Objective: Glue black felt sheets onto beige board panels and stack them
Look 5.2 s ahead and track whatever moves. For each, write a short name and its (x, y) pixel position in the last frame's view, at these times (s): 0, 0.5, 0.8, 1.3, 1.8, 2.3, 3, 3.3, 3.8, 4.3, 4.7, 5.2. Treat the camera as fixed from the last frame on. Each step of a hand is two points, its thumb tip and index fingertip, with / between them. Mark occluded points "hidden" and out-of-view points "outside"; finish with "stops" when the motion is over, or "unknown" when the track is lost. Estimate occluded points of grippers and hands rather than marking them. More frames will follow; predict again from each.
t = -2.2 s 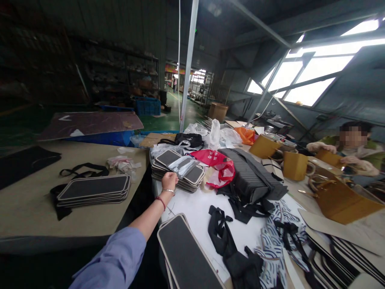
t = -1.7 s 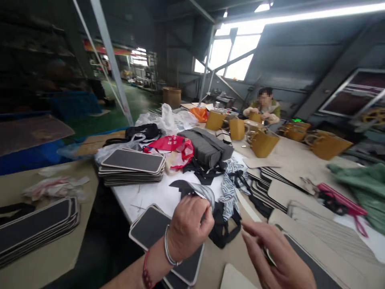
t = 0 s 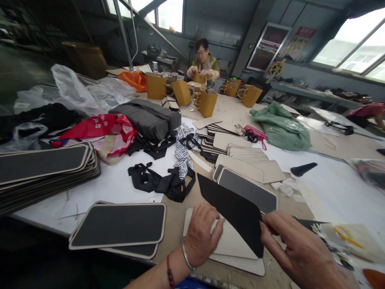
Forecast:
black felt sheet: (233, 210) (241, 221) (241, 225) (223, 236) (221, 232) (221, 231) stops
left hand: (220, 219)/(221, 221) (197, 195)/(195, 194) (191, 207)/(190, 205) (190, 225)/(186, 220) (188, 225)/(187, 221) (188, 225)/(187, 222) (189, 225)/(188, 223) (187, 226)/(186, 222) (187, 226)/(186, 223) (191, 226)/(191, 217) (203, 254)/(201, 220) unknown
right hand: (263, 228)/(266, 235) (284, 252)/(291, 259) (289, 237)/(298, 253) (258, 239)/(260, 246) (252, 231)/(253, 237) (251, 230)/(253, 237) (250, 230)/(251, 233) stops

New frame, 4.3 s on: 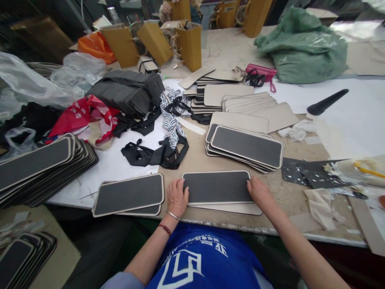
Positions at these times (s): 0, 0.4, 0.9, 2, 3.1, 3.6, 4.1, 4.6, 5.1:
left hand: (186, 187)/(185, 180) (202, 207)/(196, 181) unknown

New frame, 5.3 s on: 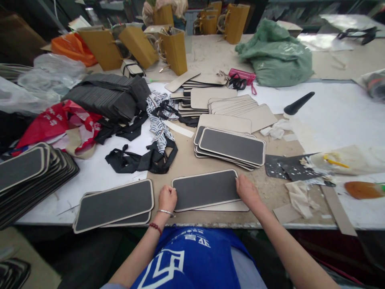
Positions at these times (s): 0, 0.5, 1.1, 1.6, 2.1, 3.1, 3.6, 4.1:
left hand: (173, 189)/(174, 194) (173, 189)/(174, 193) (172, 190)/(173, 192) (213, 208)/(207, 182) (211, 205)/(208, 186) (209, 201)/(206, 182) unknown
right hand: (237, 180)/(239, 182) (237, 180)/(239, 182) (236, 180)/(239, 182) (236, 180)/(238, 183) (237, 179)/(238, 183) (217, 184)/(214, 172) unknown

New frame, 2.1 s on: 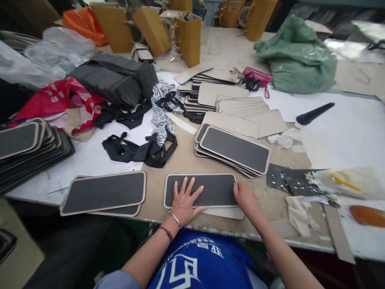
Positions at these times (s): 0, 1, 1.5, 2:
right hand: (235, 185)/(235, 188) (213, 187)/(211, 173) unknown

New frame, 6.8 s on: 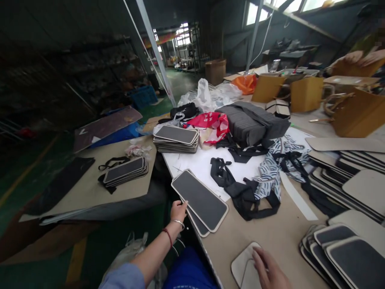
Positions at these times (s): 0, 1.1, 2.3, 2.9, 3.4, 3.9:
black felt sheet: (200, 199) (195, 196) (196, 177) stops
beige board panel: (200, 201) (195, 198) (196, 178) stops
beige board panel: (251, 275) (252, 255) outside outside outside outside
right hand: (254, 258)/(252, 251) (222, 202)/(219, 204) outside outside outside outside

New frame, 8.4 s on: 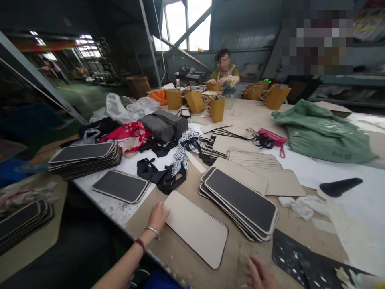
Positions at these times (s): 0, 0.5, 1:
beige board panel: (194, 227) (196, 221) (176, 202)
left hand: (169, 209)/(165, 204) (168, 204)/(168, 202) (157, 182)/(157, 188)

